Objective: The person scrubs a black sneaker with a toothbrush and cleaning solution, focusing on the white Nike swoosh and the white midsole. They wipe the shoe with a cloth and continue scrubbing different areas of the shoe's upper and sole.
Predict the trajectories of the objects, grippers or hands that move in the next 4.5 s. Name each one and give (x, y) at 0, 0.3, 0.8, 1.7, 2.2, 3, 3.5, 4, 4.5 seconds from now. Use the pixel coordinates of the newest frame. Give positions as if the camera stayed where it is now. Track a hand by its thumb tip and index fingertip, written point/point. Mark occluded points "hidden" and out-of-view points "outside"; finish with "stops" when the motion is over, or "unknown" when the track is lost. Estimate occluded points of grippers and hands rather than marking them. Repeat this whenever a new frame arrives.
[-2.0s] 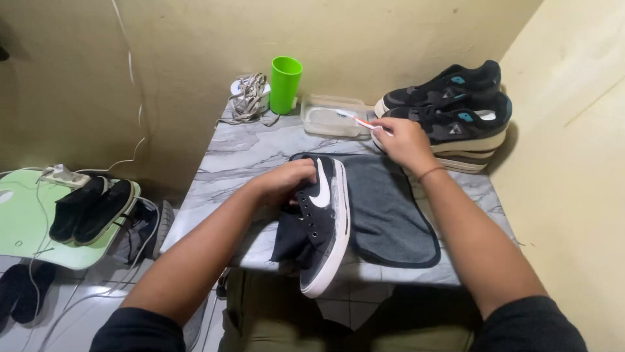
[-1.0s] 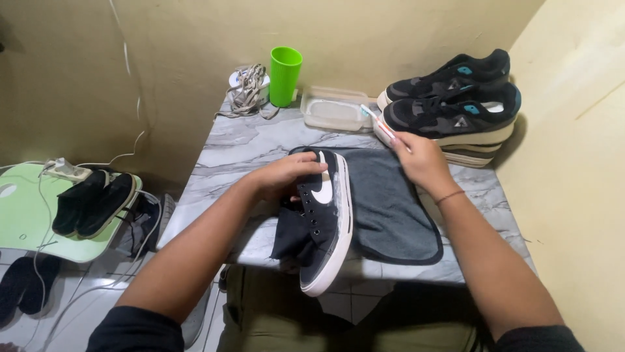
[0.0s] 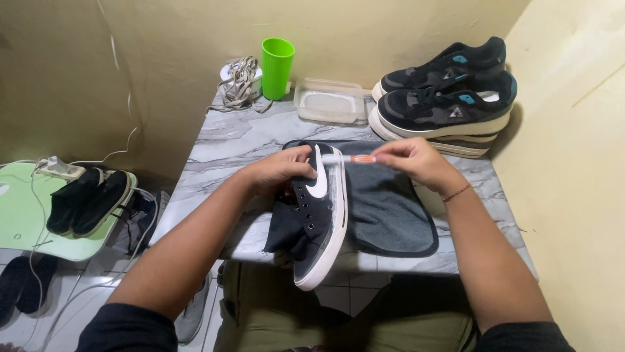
white and orange toothbrush: (357, 158) (354, 154) (354, 156) (352, 170) (349, 161) (354, 167) (361, 181) (370, 182) (366, 174)
left hand: (314, 175)/(313, 166) (313, 175)/(313, 166) (314, 175)/(314, 167) (312, 174)/(319, 166) (311, 175)/(316, 166) (308, 176)/(320, 166) (310, 179)/(324, 166) (322, 187)/(324, 171) (323, 186)/(320, 171)
right hand: (375, 159)/(368, 156) (371, 158)/(366, 156) (372, 158)/(368, 158) (371, 169)/(366, 168) (368, 164)/(363, 160) (372, 166)/(368, 165) (377, 178)/(374, 180) (385, 178)/(384, 181) (389, 174)/(378, 172)

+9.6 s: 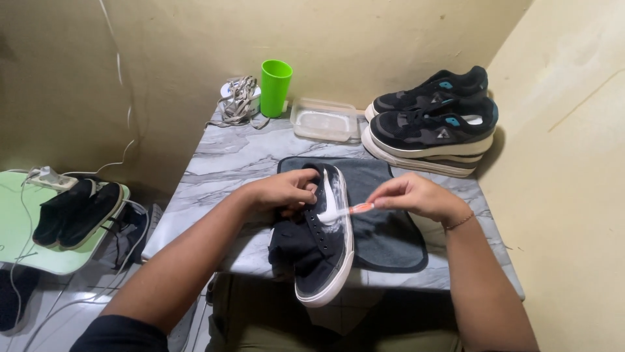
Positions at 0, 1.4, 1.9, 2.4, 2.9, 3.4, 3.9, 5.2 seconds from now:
white and orange toothbrush: (355, 209) (355, 182) (352, 176) (355, 176) (350, 173) (347, 173) (354, 178) (358, 192)
right hand: (372, 204)/(366, 203) (373, 182)/(367, 179) (368, 176)/(365, 170) (372, 178)/(365, 176) (368, 181)/(359, 180) (362, 183)/(349, 170) (376, 191)/(363, 178) (377, 198)/(369, 192)

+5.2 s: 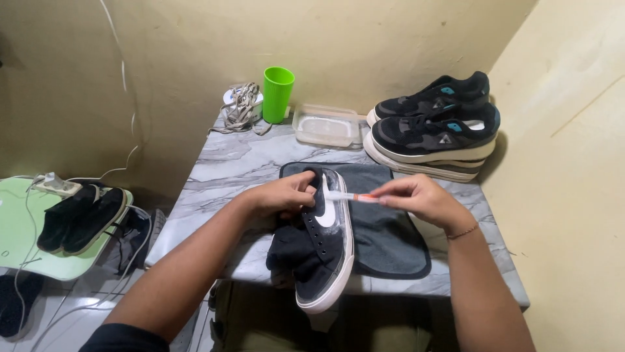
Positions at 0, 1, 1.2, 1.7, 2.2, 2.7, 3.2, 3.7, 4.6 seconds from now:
black sneaker with white Nike swoosh: (318, 241) (301, 234) stops
white and orange toothbrush: (360, 198) (355, 203) (357, 181) (352, 191) (354, 215) (353, 185) (356, 205) (350, 196) (354, 216)
left hand: (316, 204)/(313, 191) (307, 201)/(299, 191) stops
right hand: (379, 203)/(371, 198) (373, 209)/(362, 195) (373, 192)/(364, 181) (368, 199)/(359, 186) (371, 220)/(361, 209) (369, 193)/(360, 181) (369, 210)/(360, 199) (368, 203)/(358, 192) (369, 219)/(359, 208)

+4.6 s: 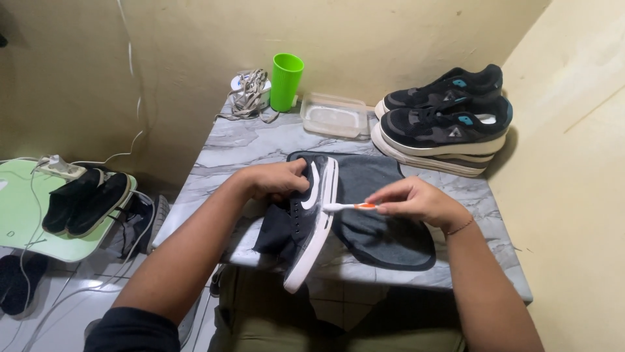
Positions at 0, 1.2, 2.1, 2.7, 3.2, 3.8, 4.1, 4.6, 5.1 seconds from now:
black sneaker with white Nike swoosh: (306, 222) (304, 222) (302, 222) (311, 223) (316, 225) stops
white and orange toothbrush: (359, 206) (361, 214) (360, 175) (358, 197) (356, 178) (358, 124) (353, 123) (364, 130) (364, 175)
left hand: (308, 190)/(307, 181) (307, 191)/(308, 180) (308, 192)/(308, 182) (305, 182)/(323, 174) (307, 183)/(329, 167) (308, 208)/(330, 194) (308, 213)/(320, 203) (313, 210)/(317, 206) (316, 211)/(323, 205)
right hand: (374, 210)/(365, 198) (372, 215)/(366, 212) (376, 189)/(367, 188) (376, 205)/(364, 196) (374, 188)/(365, 176) (368, 132)/(361, 126) (357, 126)/(350, 125) (378, 137)/(370, 130) (387, 183)/(379, 169)

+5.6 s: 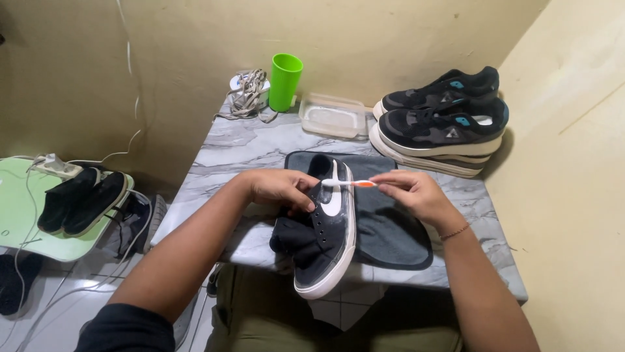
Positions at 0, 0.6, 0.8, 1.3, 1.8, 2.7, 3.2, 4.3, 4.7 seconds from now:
white and orange toothbrush: (358, 184) (356, 196) (360, 185) (361, 195) (359, 199) (367, 217) (358, 192) (363, 182) (361, 187)
left hand: (312, 211)/(322, 205) (312, 212)/(322, 205) (314, 213)/(323, 207) (313, 210)/(318, 205) (314, 205)/(318, 203) (311, 205)/(313, 203) (314, 202)/(319, 200) (313, 199)/(340, 187) (313, 198)/(341, 174)
right hand: (379, 190)/(369, 180) (378, 198)/(370, 192) (381, 192)/(373, 185) (383, 199)/(375, 196) (385, 203)/(376, 199) (395, 219)/(381, 217) (382, 196)/(371, 188) stops

